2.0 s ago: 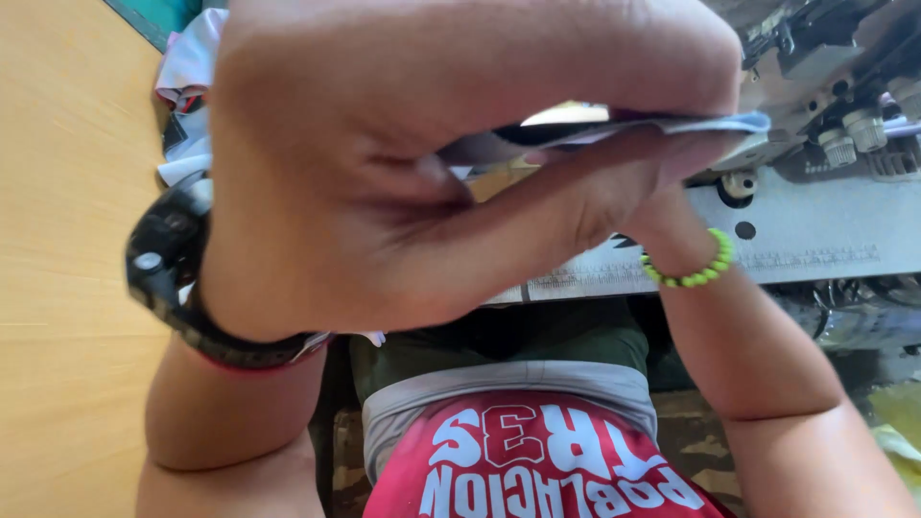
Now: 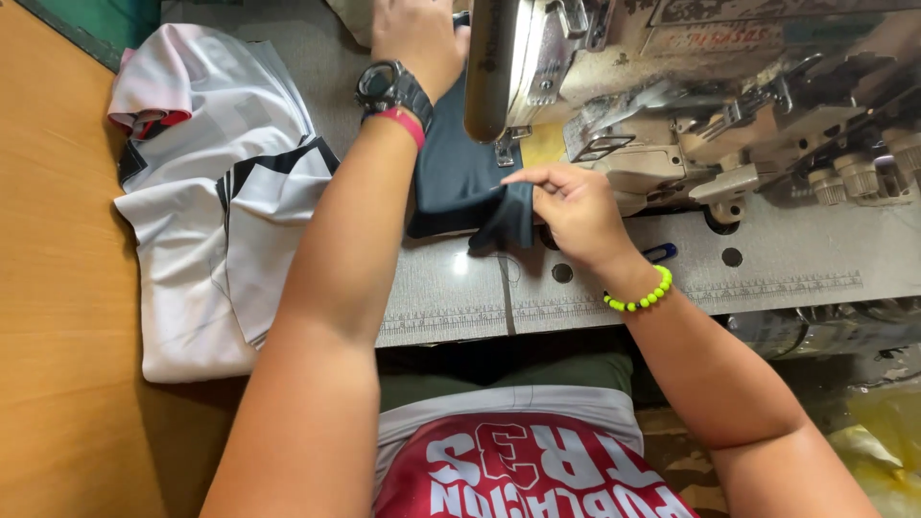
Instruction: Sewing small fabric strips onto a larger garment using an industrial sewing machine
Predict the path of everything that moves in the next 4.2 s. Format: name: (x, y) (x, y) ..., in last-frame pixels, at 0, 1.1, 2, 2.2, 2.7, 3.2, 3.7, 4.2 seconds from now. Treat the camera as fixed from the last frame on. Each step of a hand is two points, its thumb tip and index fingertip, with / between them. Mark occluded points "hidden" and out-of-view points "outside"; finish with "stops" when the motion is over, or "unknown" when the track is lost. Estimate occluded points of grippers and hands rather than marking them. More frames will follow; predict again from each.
dark grey fabric panel: (460, 173) (497, 216) (482, 187) (488, 188) (451, 141) (441, 120) stops
dark grey fabric panel: (271, 163) (271, 163) (271, 163) (271, 163) (271, 163) (295, 169) (349, 275) (402, 380)
right hand: (522, 190)/(509, 183) (526, 287)/(528, 295) (521, 217)/(520, 221) (520, 211)/(518, 215) (533, 203)/(535, 186) (543, 272)/(539, 271) (500, 300)/(496, 301) (488, 343)/(493, 266)

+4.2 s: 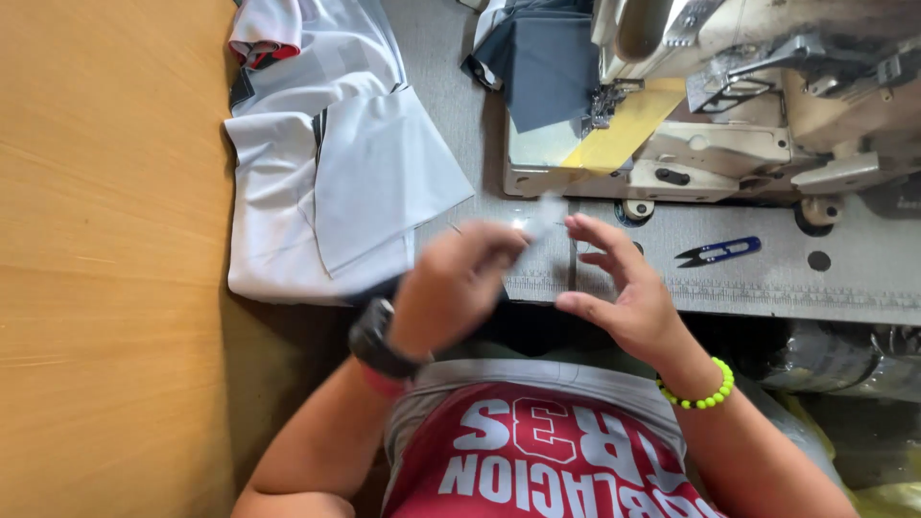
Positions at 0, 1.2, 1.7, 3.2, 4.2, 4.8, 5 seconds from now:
dark grey fabric panel: (497, 295) (625, 258) (605, 267) (582, 233) (556, 188) (476, 170) (560, 186)
left hand: (510, 245)/(517, 239) (629, 235)/(633, 231) (628, 222)/(624, 220) (599, 147)/(594, 122) (524, 280)/(533, 273) (333, 135)/(349, 118) (515, 145)/(516, 114)
right hand: (558, 296)/(575, 221) (621, 257)/(632, 233) (603, 254)/(596, 247) (594, 171)/(611, 139) (615, 190)/(594, 185) (583, 194)/(579, 176) (578, 225)/(576, 159)

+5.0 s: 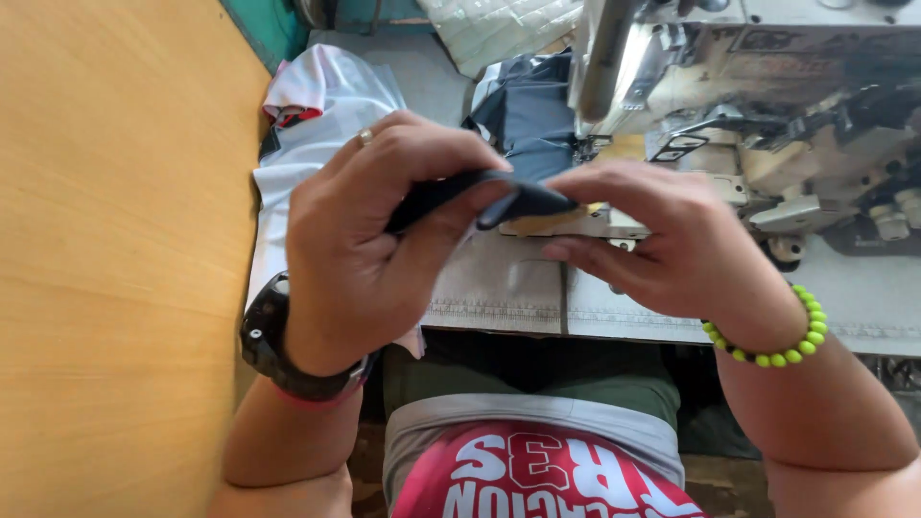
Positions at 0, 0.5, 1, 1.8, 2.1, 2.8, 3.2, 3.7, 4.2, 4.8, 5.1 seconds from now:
dark grey fabric panel: (504, 197) (616, 156) (642, 186) (649, 216) (742, 381) (565, 263) (554, 224) (536, 191) (546, 190) (534, 165) (534, 164)
left hand: (489, 182)/(488, 161) (660, 158)/(651, 156) (710, 202)/(718, 156) (681, 240)/(670, 232) (680, 305)/(664, 302) (559, 180)/(562, 160) (557, 143)/(570, 109) (562, 91)/(567, 61) (549, 114)/(562, 72) (585, 229)/(577, 229) (596, 242)/(592, 228)
right hand: (548, 250)/(545, 198) (638, 172)/(689, 132) (733, 213)/(718, 137) (713, 191)/(714, 208) (648, 232)/(685, 284) (609, 373)/(574, 366) (612, 319)/(572, 306) (583, 221)/(569, 219) (581, 195)/(573, 193) (584, 195)/(575, 186) (591, 198)/(582, 189)

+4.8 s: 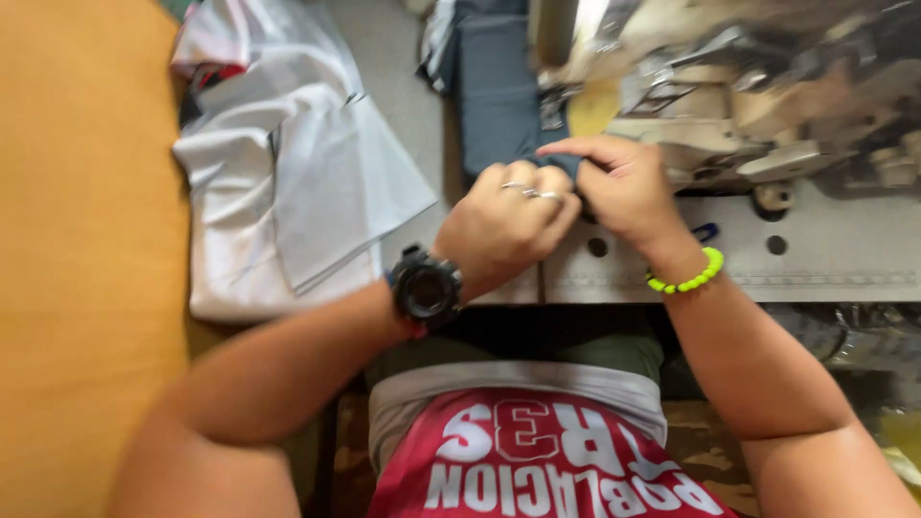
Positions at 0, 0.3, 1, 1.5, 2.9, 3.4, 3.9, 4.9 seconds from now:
dark grey fabric panel: (501, 122) (496, 124) (519, 92) (482, 110) (533, 153) (512, 124) (520, 137) (501, 75)
stack of grey-and-white fabric panels: (343, 187) (343, 187) (343, 187) (343, 187) (343, 187) (343, 187) (343, 187) (369, 186)
left hand: (562, 199)/(552, 197) (574, 215)/(570, 197) (530, 164)/(543, 157) (567, 190)/(566, 178) (539, 81)/(556, 45) (541, 25)/outside (543, 83)/(552, 40) (324, 117)/(313, 124)
right hand: (561, 154)/(550, 144) (569, 157)/(558, 147) (583, 173)/(571, 162) (601, 184)/(579, 178) (561, 239)/(566, 241) (559, 161)/(568, 165) (559, 166)/(569, 151) (582, 232)/(579, 237)

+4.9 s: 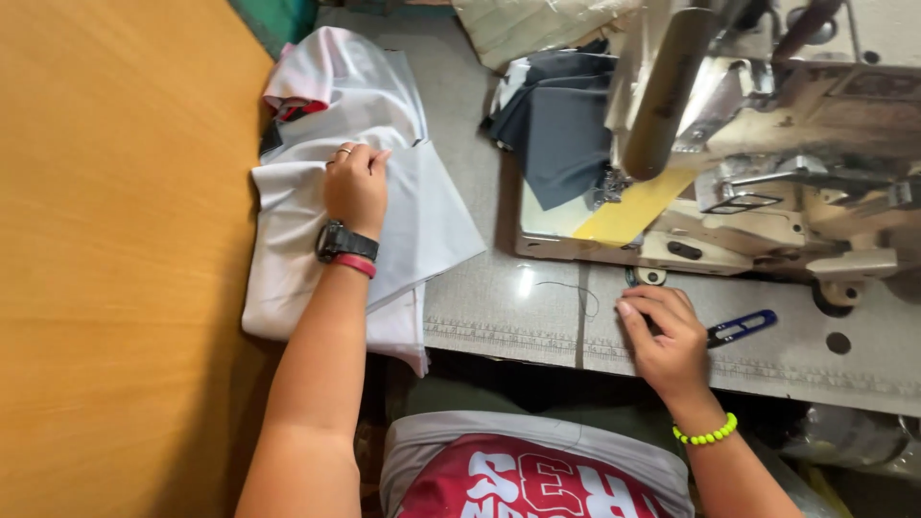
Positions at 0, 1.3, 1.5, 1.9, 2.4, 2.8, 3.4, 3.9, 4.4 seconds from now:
dark grey fabric panel: hidden (437, 267) (437, 261) (484, 344) (608, 407) (596, 357) (593, 357) (585, 352) (570, 331)
left hand: (384, 153)/(373, 158) (394, 159)/(383, 160) (390, 156)/(382, 160) (563, 369)/(570, 361) (599, 392)/(591, 377) (616, 343)/(604, 332) (618, 321)/(626, 312) (617, 315)/(615, 290) (623, 272)/(613, 268)
right hand: (624, 300)/(621, 303) (626, 299)/(620, 309) (628, 299)/(623, 309) (576, 399)/(578, 310) (609, 377)/(608, 363) (631, 340)/(627, 327) (609, 329)/(609, 312) (613, 333)/(619, 311) (580, 350)/(578, 347)

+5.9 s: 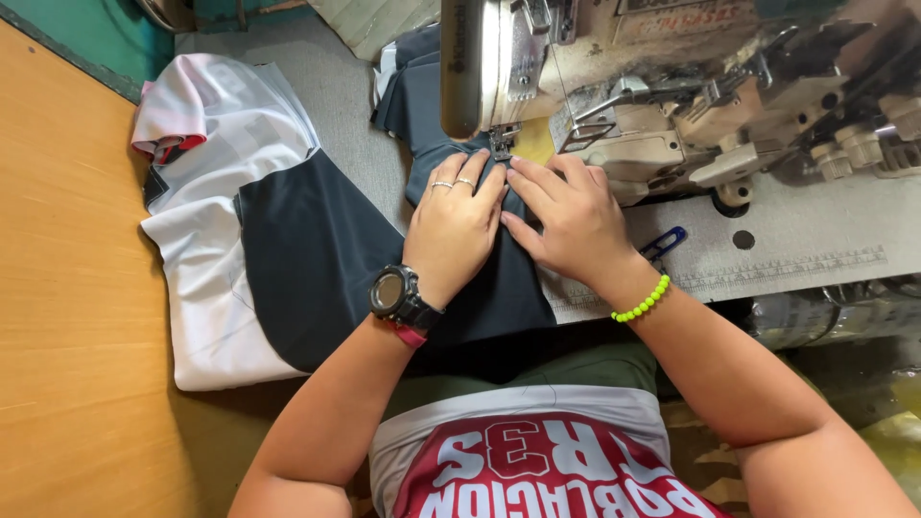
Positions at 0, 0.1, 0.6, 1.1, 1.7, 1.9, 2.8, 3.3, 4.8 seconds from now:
dark grey fabric panel: (504, 273) (504, 270) (501, 263) (477, 247) (358, 232) (348, 254) (560, 356) (703, 202) (483, 225)
left hand: (502, 187)/(502, 165) (502, 185)/(501, 163) (502, 176)/(484, 149) (509, 331)/(527, 333) (195, 266)/(203, 231) (250, 281)/(257, 258) (522, 406)/(507, 358) (505, 408)/(489, 373) (478, 124)/(484, 76)
right hand: (500, 210)/(510, 171) (502, 209)/(511, 168) (506, 206)/(516, 166) (542, 197)/(499, 200) (503, 223)/(500, 216) (476, 250)/(458, 225) (646, 294)/(615, 195) (560, 224)/(568, 236) (550, 310)/(512, 311)

